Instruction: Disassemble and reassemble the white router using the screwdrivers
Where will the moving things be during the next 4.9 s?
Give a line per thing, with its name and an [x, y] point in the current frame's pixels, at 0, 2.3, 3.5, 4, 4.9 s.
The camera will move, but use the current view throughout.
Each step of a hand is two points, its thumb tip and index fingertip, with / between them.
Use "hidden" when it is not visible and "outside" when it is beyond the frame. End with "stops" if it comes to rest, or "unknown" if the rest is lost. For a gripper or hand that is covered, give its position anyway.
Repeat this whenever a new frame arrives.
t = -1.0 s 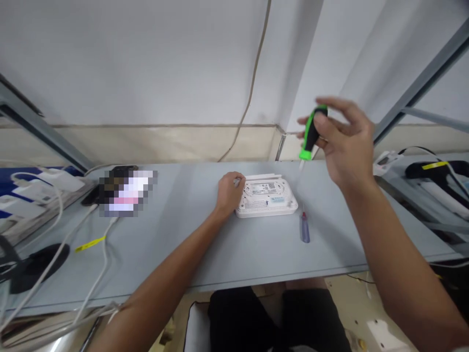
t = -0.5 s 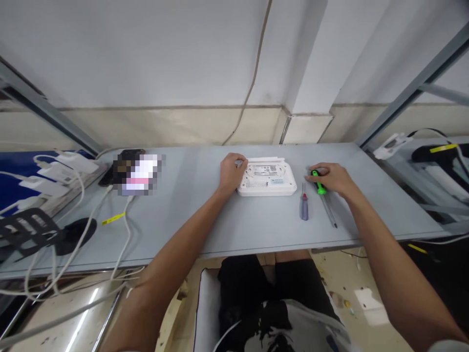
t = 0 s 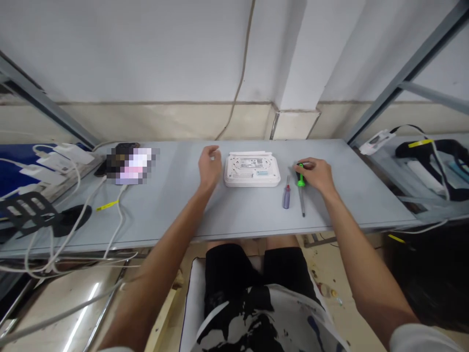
left hand: [221, 151]/[222, 149] [195, 306]/[198, 301] unknown
right hand: [297, 161]/[298, 163] [309, 293]/[304, 290] unknown

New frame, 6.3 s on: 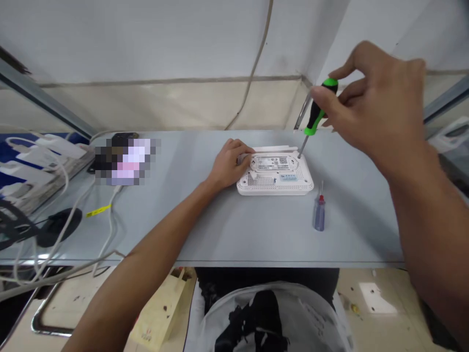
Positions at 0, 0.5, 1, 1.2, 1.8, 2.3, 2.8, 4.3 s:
right hand: [311, 99]/[322, 81] [322, 117]/[328, 101] [305, 107]/[324, 99] [315, 106]/[323, 98] [309, 103]/[327, 99] [327, 95]/[313, 83] [329, 95]/[318, 84] [328, 84]/[323, 67]

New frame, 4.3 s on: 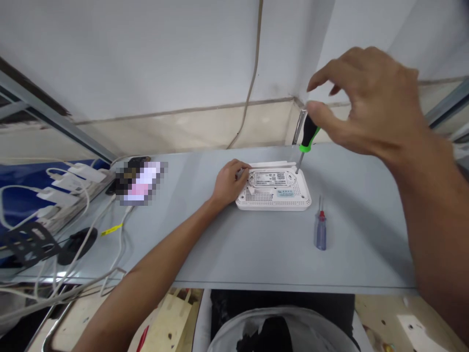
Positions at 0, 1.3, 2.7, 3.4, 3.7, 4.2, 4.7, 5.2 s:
green and black screwdriver: [306, 145] [312, 145] [304, 142] [307, 141] [299, 140] [297, 147] [298, 145] [254, 161]
right hand: [311, 110]/[306, 96] [310, 112]/[303, 100] [323, 120]/[287, 75] [333, 97]/[313, 90] [317, 116]/[287, 110] [310, 130]/[284, 110] [308, 127]/[284, 104] [282, 135]/[284, 124]

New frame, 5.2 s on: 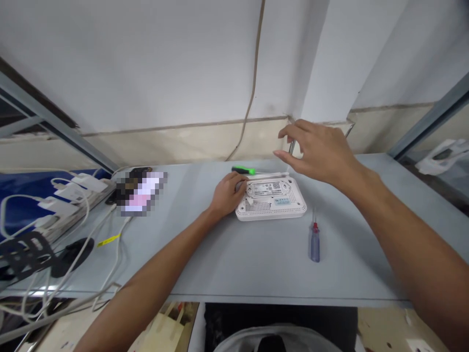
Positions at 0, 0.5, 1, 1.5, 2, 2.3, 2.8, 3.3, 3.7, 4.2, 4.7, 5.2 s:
white router: [270, 198] [272, 199] [272, 198] [270, 197] [274, 198] [271, 196] [271, 196] [271, 196] [268, 196] [248, 201] [237, 197] [251, 197]
green and black screwdriver: [254, 172] [263, 159] [275, 141] [279, 152] [288, 152] [290, 151] [308, 130] [320, 128] [311, 149] [291, 163] [274, 175] [278, 172]
left hand: [244, 182]/[250, 182] [244, 183]/[249, 183] [244, 183]/[250, 184] [244, 182]/[249, 183] [245, 183]/[250, 183] [245, 182]/[250, 183] [246, 182]/[251, 182] [268, 222]/[268, 178] [260, 219]/[260, 176] [232, 218]/[249, 193] [223, 187]/[236, 183] [228, 166]/[236, 176]

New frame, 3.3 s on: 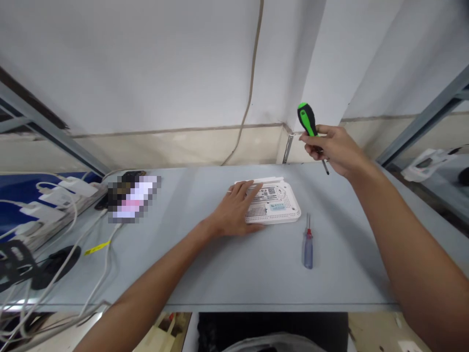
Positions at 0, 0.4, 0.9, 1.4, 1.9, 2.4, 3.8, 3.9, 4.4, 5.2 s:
white router: [267, 202] [264, 203] [244, 208] [234, 204] [247, 204] [234, 198] [257, 191] [273, 200] stops
green and black screwdriver: [314, 138] [305, 157] [286, 170] [270, 182] [273, 179] [273, 183] [310, 174] [310, 175] [302, 143] [250, 187]
left hand: [264, 228]/[264, 185] [256, 226]/[256, 183] [228, 225]/[246, 200] [220, 195]/[232, 190] [224, 172]/[232, 183] [220, 173]/[225, 179] [251, 204]/[246, 191] [265, 220]/[267, 208] [246, 193]/[249, 195] [248, 192]/[248, 187]
right hand: [299, 140]/[303, 142] [291, 161]/[294, 163] [271, 178]/[273, 177] [269, 194]/[261, 192] [255, 183]/[254, 187] [256, 167]/[256, 186] [299, 187]/[304, 187] [299, 188]/[305, 190] [292, 133]/[289, 143] [239, 201]/[239, 156]

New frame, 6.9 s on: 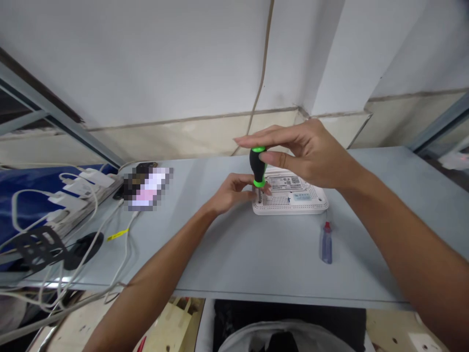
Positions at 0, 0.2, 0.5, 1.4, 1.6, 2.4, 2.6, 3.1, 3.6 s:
left hand: [263, 194]/[268, 191] [266, 197]/[271, 195] [265, 197]/[269, 193] [266, 194]/[263, 190] [268, 195]/[260, 192] stops
right hand: [259, 159]/[241, 151] [253, 161]/[246, 153] [255, 155]/[241, 146] [257, 159]/[245, 155] [249, 165]/[250, 160] [249, 157]/[247, 159] [259, 150]/[242, 154] [253, 140]/[246, 157] [249, 158]/[229, 152]

